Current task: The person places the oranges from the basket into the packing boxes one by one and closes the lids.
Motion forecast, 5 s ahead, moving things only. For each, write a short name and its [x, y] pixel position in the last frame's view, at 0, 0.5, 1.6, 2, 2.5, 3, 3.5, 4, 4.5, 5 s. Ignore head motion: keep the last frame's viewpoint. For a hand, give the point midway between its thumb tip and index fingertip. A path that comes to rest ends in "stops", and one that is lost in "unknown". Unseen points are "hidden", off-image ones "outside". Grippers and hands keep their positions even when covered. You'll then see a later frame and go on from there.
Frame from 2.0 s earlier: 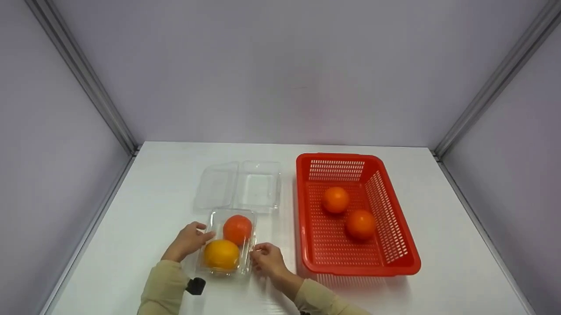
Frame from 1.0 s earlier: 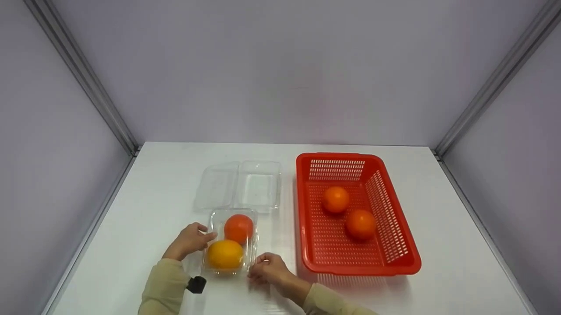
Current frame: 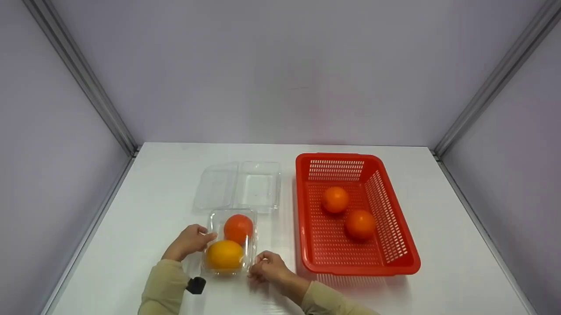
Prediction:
clear plastic box with two fruits: [231, 242] [230, 242] [230, 242] [230, 243] [230, 242] [223, 242] [215, 242] [208, 241] stops
left hand: [213, 233] [213, 233] [213, 232] [213, 232] [213, 232] [204, 232] [197, 231] [191, 228] stops
right hand: [254, 264] [254, 265] [258, 259] [263, 253] [270, 249] [281, 241] [302, 230] [324, 221] [354, 211] [375, 209]

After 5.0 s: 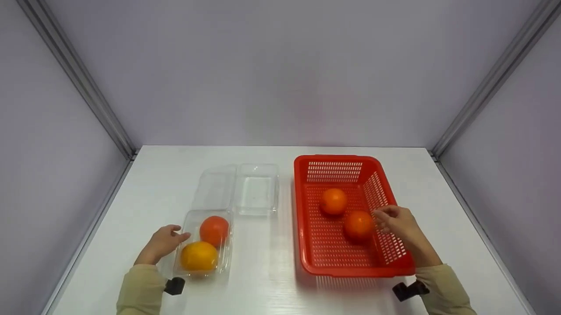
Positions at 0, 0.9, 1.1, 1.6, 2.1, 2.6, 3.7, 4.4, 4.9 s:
left hand: [187, 229] [190, 220] [194, 218] [207, 214] [222, 212] [244, 210] [280, 207] [301, 206] [311, 207]
right hand: [373, 210] [401, 220] [402, 222] [403, 224] [400, 224] stops

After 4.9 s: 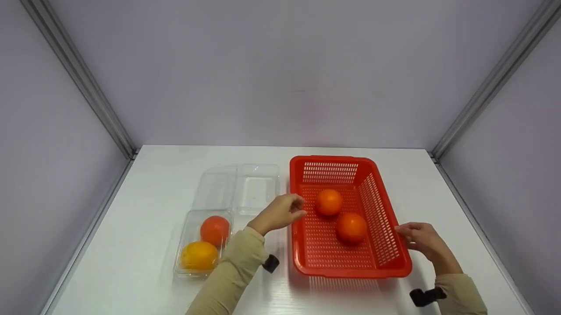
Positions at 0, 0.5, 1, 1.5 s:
left hand: [306, 207] [317, 208] [327, 210] [333, 212]

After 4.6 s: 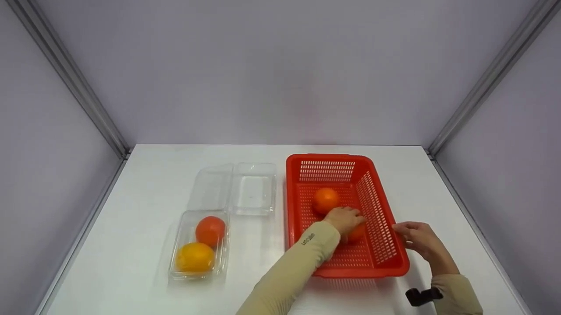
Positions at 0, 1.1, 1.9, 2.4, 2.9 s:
left hand: [356, 227] [349, 222] stops

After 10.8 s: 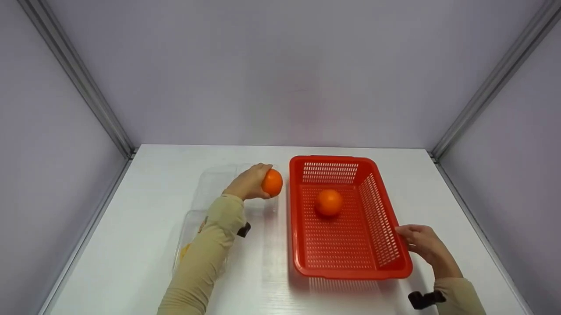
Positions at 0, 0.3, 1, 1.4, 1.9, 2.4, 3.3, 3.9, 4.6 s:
orange: [271, 182] [268, 183] [265, 186] [264, 187] [263, 188] [262, 189] [261, 193] [261, 190] [258, 187]
left hand: [273, 180] [270, 181] [266, 184] [266, 185] [264, 186] [263, 186] [264, 192] [261, 188] [255, 181]

